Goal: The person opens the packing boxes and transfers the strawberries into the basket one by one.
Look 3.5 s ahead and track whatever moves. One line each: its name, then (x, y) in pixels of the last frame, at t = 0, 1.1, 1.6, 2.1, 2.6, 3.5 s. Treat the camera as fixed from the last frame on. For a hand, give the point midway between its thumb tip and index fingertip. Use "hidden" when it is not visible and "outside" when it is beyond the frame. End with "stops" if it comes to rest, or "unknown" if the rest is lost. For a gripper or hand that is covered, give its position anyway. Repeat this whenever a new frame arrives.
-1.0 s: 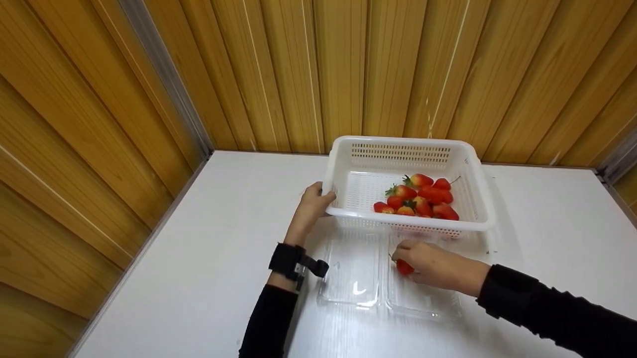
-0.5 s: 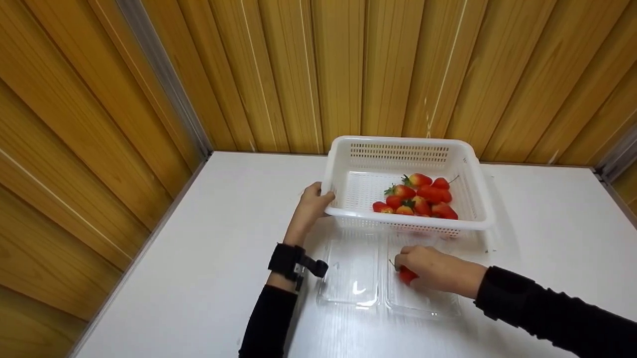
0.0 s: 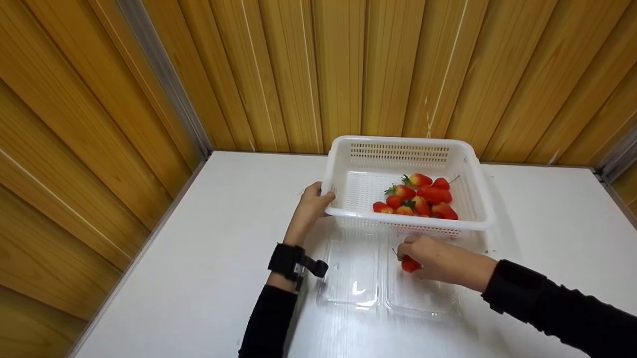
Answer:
red strawberry with stem: (410, 264) (426, 245) (445, 220) (465, 205) (479, 187) (477, 190)
right hand: (410, 275) (426, 258) (444, 233) (464, 214) (479, 197) (476, 199)

